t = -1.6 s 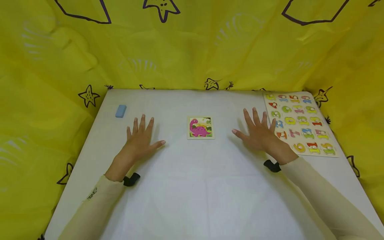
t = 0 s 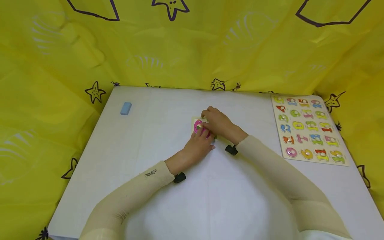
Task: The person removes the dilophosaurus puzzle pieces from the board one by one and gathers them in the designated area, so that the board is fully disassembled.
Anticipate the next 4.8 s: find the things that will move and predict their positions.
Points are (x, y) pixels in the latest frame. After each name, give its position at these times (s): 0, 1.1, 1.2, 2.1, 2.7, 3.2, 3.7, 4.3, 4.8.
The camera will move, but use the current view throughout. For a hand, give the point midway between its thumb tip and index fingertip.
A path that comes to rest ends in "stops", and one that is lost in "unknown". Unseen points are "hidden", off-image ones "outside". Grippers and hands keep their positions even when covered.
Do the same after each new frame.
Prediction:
pink dinosaur head puzzle piece: (197, 123) (197, 123) (197, 123) (197, 123) (197, 123) (197, 122) (198, 121) (201, 119) (229, 117)
right hand: (205, 121) (200, 124) (200, 125) (201, 122) (201, 122) (201, 120) (201, 119) (206, 115) (232, 112)

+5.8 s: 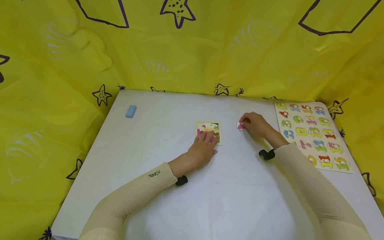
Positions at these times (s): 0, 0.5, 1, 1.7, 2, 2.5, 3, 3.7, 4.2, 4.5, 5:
right hand: (244, 124) (243, 122) (230, 119) (211, 126) stops

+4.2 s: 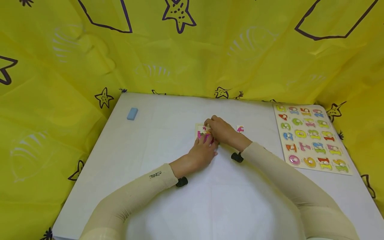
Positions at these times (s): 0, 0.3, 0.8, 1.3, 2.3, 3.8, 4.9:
white puzzle piece with pink spot: (206, 128) (206, 127) (206, 128) (206, 128) (207, 127) (209, 127) (255, 130)
right hand: (209, 128) (208, 129) (209, 129) (209, 129) (210, 128) (213, 124) (260, 126)

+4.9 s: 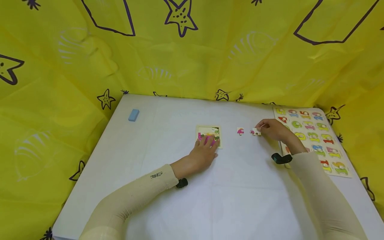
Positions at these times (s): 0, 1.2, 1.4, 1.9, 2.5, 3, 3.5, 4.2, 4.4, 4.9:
right hand: (260, 129) (255, 128) (245, 127) (219, 130) (218, 132) (218, 131) stops

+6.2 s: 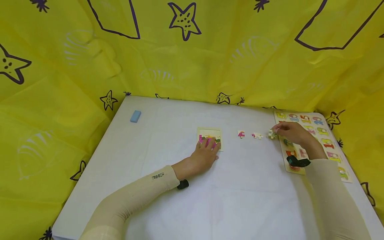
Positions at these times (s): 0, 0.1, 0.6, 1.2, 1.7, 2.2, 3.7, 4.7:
right hand: (276, 129) (277, 131) (276, 136) (274, 134) (255, 133) (229, 135) (207, 138) (207, 137)

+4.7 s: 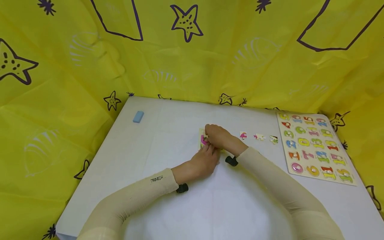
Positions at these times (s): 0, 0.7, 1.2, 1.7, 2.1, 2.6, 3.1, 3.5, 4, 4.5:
pink dinosaur neck puzzle piece: (204, 139) (204, 139) (204, 139) (204, 136) (208, 132) (233, 132) (243, 145) stops
right hand: (209, 138) (209, 138) (209, 138) (208, 134) (214, 130) (239, 131) (250, 143) stops

